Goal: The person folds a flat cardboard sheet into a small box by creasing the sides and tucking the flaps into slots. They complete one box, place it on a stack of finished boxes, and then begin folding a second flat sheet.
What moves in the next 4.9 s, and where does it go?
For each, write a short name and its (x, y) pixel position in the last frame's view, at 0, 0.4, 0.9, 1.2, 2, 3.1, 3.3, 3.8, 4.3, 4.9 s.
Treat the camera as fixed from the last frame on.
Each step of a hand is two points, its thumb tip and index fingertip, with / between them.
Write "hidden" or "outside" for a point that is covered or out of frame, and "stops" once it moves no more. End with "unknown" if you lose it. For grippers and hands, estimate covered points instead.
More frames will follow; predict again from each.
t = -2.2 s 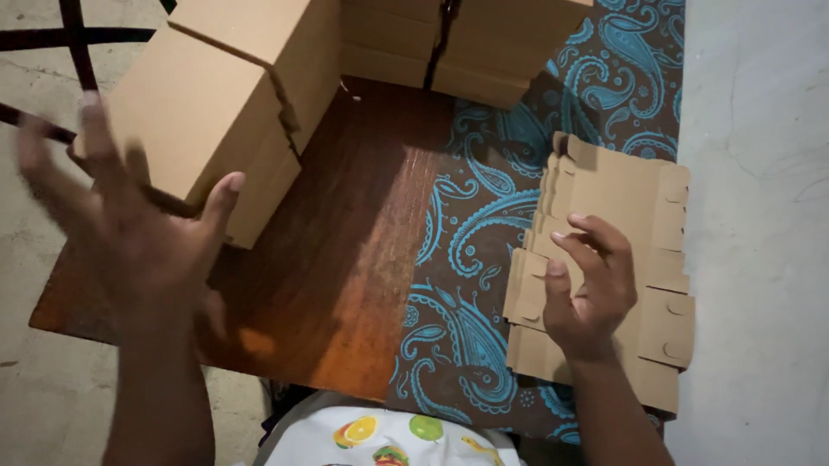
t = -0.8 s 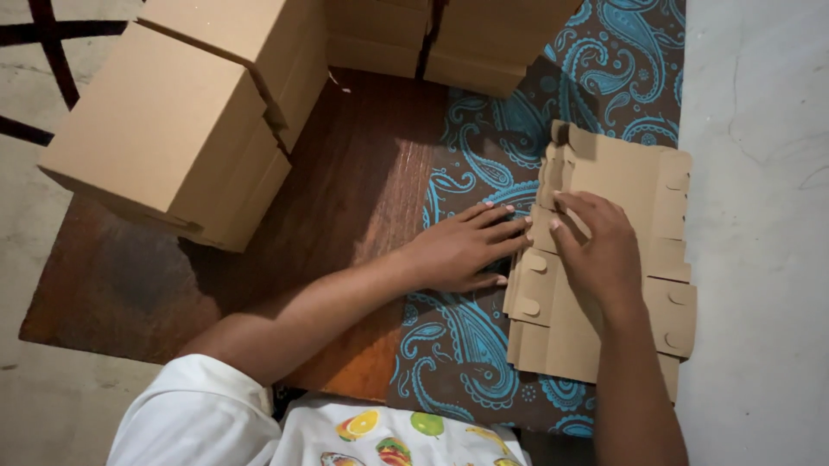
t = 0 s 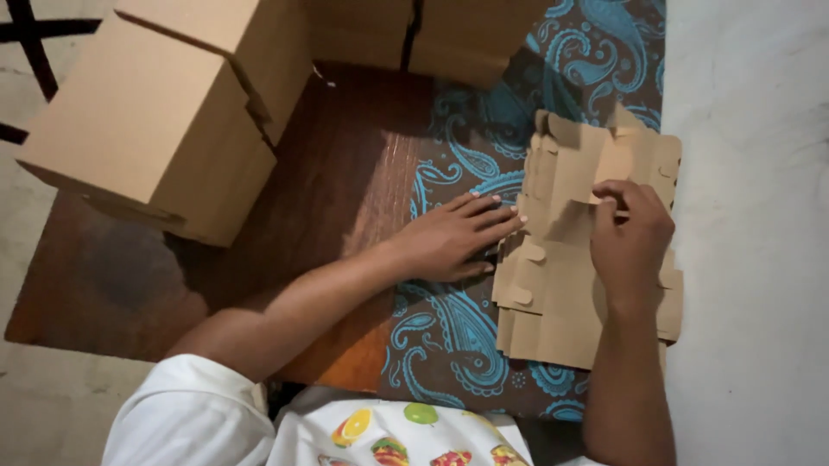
flat die-cut cardboard box sheet: (592, 246) (593, 246) (731, 258) (746, 340) (424, 255) (428, 243) (428, 245) stops
left hand: (489, 267)/(523, 219) (488, 269)/(515, 228) (491, 268)/(517, 227) (488, 264)/(513, 227) (426, 125)/(430, 107) (415, 137)/(411, 109) (412, 138)/(409, 112) stops
right hand: (614, 201)/(598, 192) (625, 202)/(604, 187) (795, 235)/(771, 206) (812, 260)/(782, 230) (410, 195)/(403, 156) (509, 142)/(517, 127) (511, 146)/(522, 124) (510, 150)/(513, 130) (509, 151)/(508, 133) (508, 153)/(507, 135)

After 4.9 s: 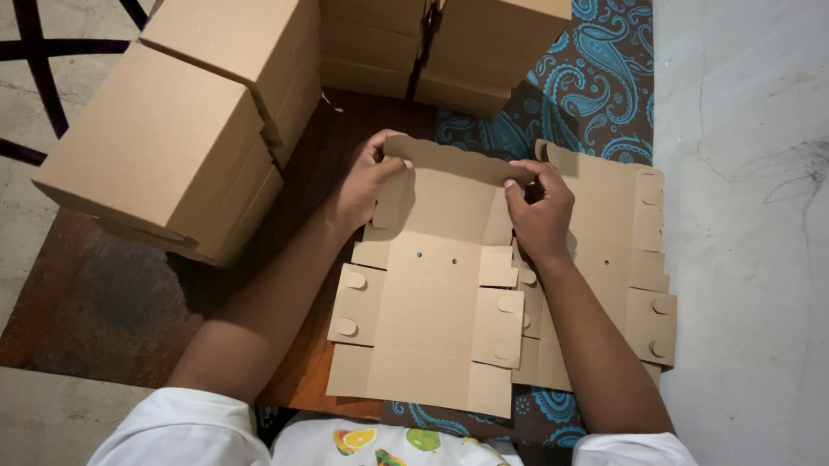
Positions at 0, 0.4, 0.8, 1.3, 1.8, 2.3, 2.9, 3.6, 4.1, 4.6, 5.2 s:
left hand: (415, 170)/(414, 144) (416, 173)/(414, 145) (414, 170)/(413, 145) (413, 171)/(412, 144) (417, 169)/(412, 146) (416, 168)/(414, 147) (413, 164)/(403, 133) (409, 162)/(401, 139) (411, 173)/(417, 147) (411, 165)/(402, 141) (424, 199)/(430, 187)
right hand: (512, 184)/(511, 167) (512, 183)/(514, 164) (513, 181)/(519, 163) (512, 179)/(522, 158) (512, 181)/(523, 159) (511, 182)/(536, 147) (494, 184)/(509, 158) (497, 184)/(510, 159) (496, 186)/(505, 158) (493, 187)/(497, 167) (492, 194)/(488, 182)

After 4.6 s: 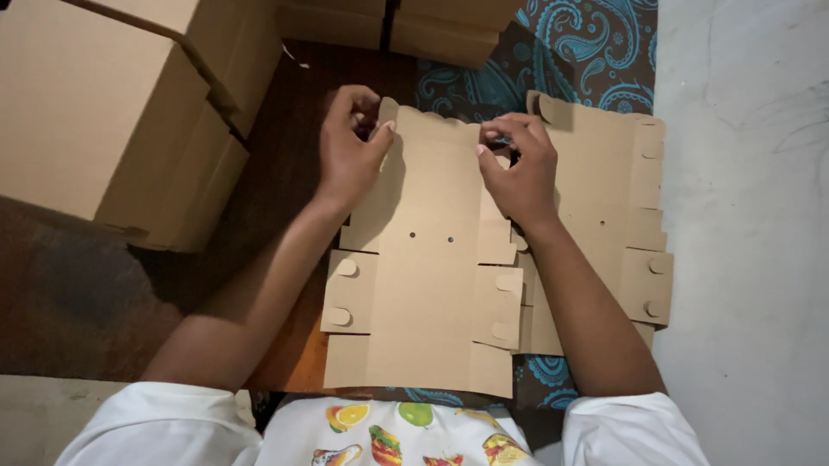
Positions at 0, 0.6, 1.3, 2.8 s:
left hand: (390, 127)/(379, 99) (407, 164)/(413, 151) (408, 160)/(408, 148) (406, 164)/(419, 120)
right hand: (482, 148)/(486, 126) (482, 155)/(476, 142) (480, 164)/(479, 157) (476, 159)/(478, 127)

